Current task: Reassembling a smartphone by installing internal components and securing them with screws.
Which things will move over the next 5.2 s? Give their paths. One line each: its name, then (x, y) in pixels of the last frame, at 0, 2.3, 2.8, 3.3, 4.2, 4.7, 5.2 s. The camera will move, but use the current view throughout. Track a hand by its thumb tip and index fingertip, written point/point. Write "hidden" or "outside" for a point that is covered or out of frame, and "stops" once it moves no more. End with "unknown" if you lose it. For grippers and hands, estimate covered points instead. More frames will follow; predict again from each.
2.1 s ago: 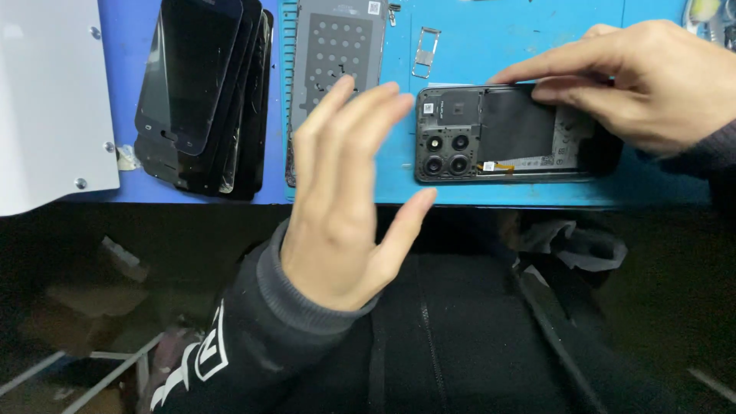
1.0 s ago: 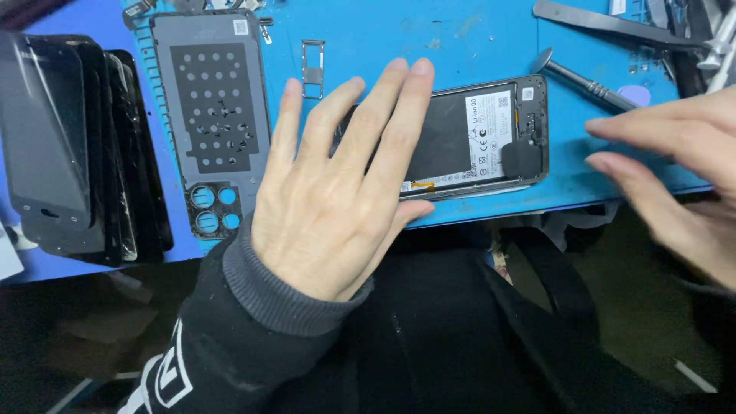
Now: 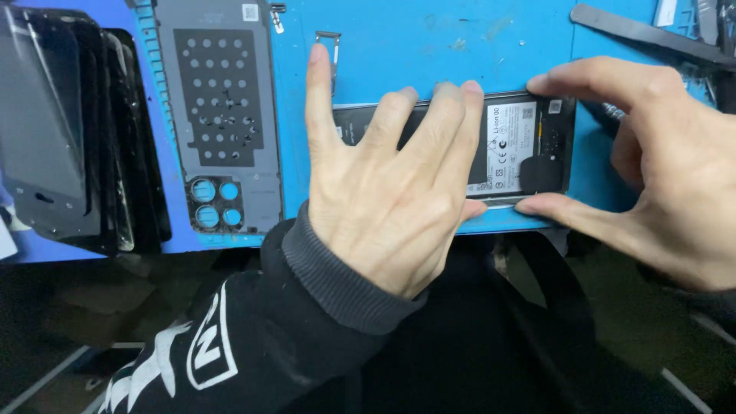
opened smartphone with exposed battery: (455, 151) hidden (457, 112) (462, 120) (475, 124) (478, 140) (474, 136)

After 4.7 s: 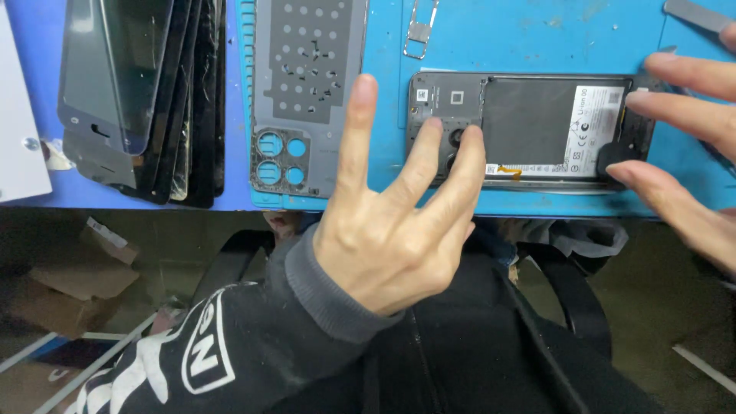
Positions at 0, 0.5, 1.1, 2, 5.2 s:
opened smartphone with exposed battery: (532, 131) (529, 127) (547, 127) (535, 121) (570, 127)
precision screwdriver: (711, 149) (711, 149) (711, 149) hidden (683, 128)
left hand: (442, 208)/(451, 168) (448, 195)/(454, 161) (582, 241)/(625, 152) (612, 247)/(687, 119) (497, 153)/(504, 138)

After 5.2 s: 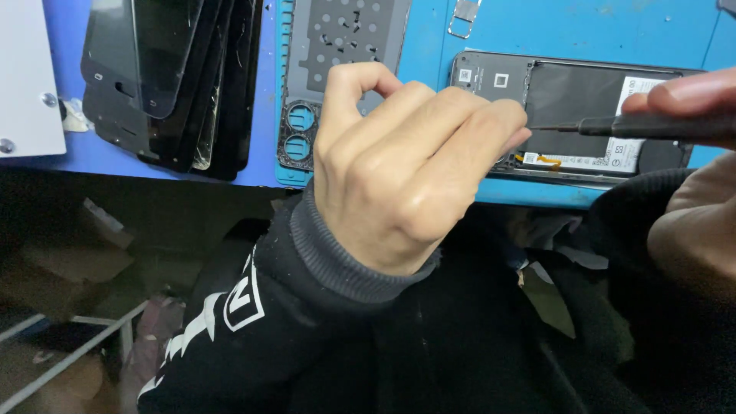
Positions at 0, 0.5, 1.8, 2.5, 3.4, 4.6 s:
opened smartphone with exposed battery: (569, 118) (569, 118) (569, 118) (546, 128) (543, 127) (551, 124)
precision screwdriver: (667, 127) (662, 126) (661, 139) (638, 117) (614, 129) (611, 110)
left hand: (493, 137)/(500, 120) (494, 135)/(503, 122) (504, 142)/(493, 133) (506, 173)/(490, 128) (466, 120)/(496, 42) (484, 144)/(497, 67)
right hand: outside/(675, 117) (660, 142)/(645, 110) (699, 144)/(661, 99) (637, 121)/(616, 136) (669, 117)/(623, 115) (581, 120)/(572, 109)

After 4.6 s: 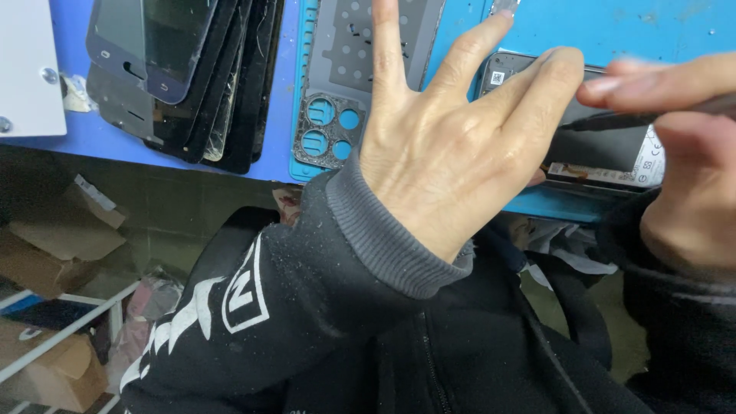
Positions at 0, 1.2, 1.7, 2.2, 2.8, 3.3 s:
precision screwdriver: (667, 113) (686, 125) (688, 117) (707, 121) (665, 181) outside
left hand: (527, 141)/(563, 57) (531, 151)/(565, 46) (304, 44)/(292, 17) (359, 13)/(357, 27) (384, 148)/(373, 137) (383, 5)/(382, 3)
right hand: (631, 121)/(623, 109) (635, 124)/(632, 133) (717, 141)/(677, 139) outside/(694, 130) (635, 179)/outside outside

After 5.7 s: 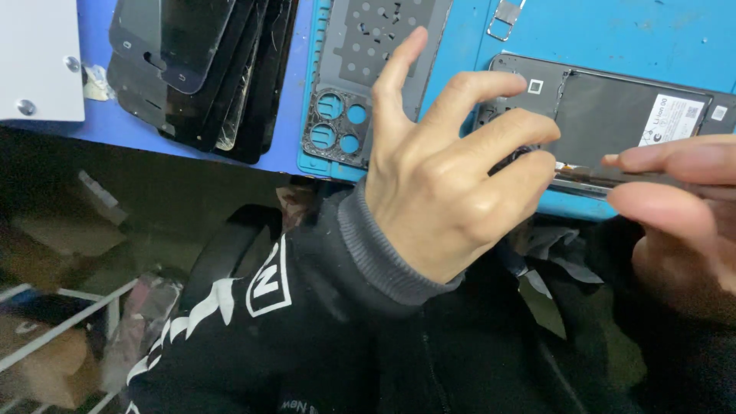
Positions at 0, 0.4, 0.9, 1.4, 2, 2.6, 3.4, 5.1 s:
opened smartphone with exposed battery: (609, 129) (601, 124) (601, 124) (593, 126) (597, 125) (600, 123) (601, 125) (616, 122)
precision screwdriver: (673, 182) (669, 180) (655, 178) (649, 179) (653, 181) (651, 181) (648, 188) hidden
left hand: (525, 169)/(534, 167) (521, 172)/(521, 175) (513, 181)/(536, 127) (521, 169)/(536, 131) (511, 179)/(530, 140) (512, 179)/(524, 146) (541, 154)/(586, 29) (469, 214)/(488, 208)
right hand: (611, 200)/(622, 197) (615, 180)/(614, 199) (615, 179)/(613, 198) (624, 187)/(617, 199) (637, 181)/(645, 192) (643, 182)/(633, 199) (672, 212)/(654, 181) unknown

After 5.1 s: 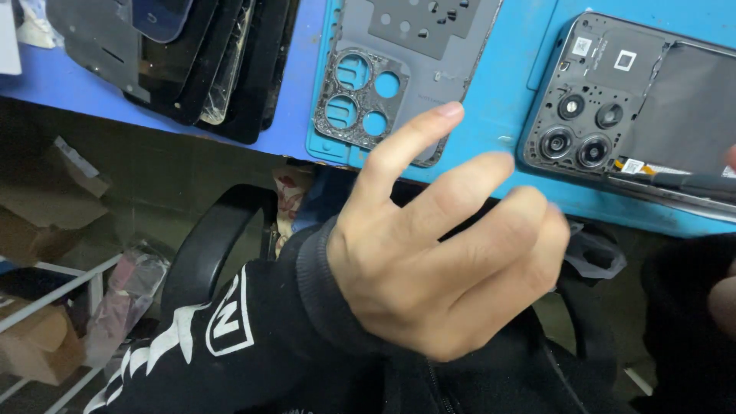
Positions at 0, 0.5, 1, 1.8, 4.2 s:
precision screwdriver: hidden hidden (722, 203) (735, 194) outside
left hand: (505, 237)/(528, 233) (491, 227)/(507, 209) (487, 227)/(498, 212) (508, 194)/(512, 174) (595, 100)/(613, 87)

